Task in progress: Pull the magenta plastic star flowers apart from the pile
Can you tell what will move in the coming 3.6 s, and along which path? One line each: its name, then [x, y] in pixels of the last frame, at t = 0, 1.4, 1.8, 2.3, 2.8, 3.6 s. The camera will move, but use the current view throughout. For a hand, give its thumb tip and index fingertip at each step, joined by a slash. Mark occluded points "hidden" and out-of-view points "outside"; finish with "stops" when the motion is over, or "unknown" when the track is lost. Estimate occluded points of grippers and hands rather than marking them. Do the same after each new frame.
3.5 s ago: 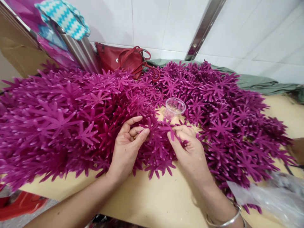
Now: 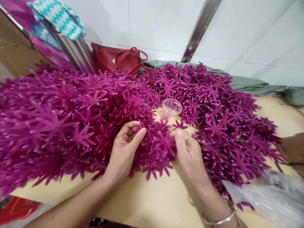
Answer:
magenta plastic star flower: [180, 126] [181, 128] [181, 128] [181, 128] [158, 133] [161, 136]
clump of magenta plastic star flowers: [158, 154] [155, 142] [147, 130] [144, 140] hidden hidden
left hand: [145, 128]/[141, 125] [184, 197]/[193, 177] [170, 168]/[171, 150] [175, 178]/[184, 166] [156, 133]/[154, 125] [139, 124]/[135, 114]
right hand: [175, 130]/[166, 138] [199, 120]/[196, 109] [193, 121]/[192, 115] [187, 135]/[181, 125] [158, 137]/[157, 125] [171, 144]/[166, 137]

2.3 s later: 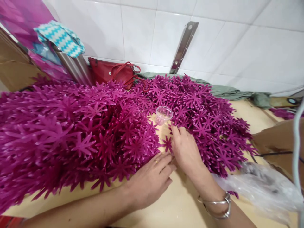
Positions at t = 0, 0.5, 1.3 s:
magenta plastic star flower: [167, 144] [154, 137] [157, 140]
left hand: [171, 177]/[178, 166] [152, 137]/[150, 130] [136, 130]/[132, 121]
right hand: [178, 137]/[173, 129] [153, 140]/[152, 130] [166, 146]/[161, 141]

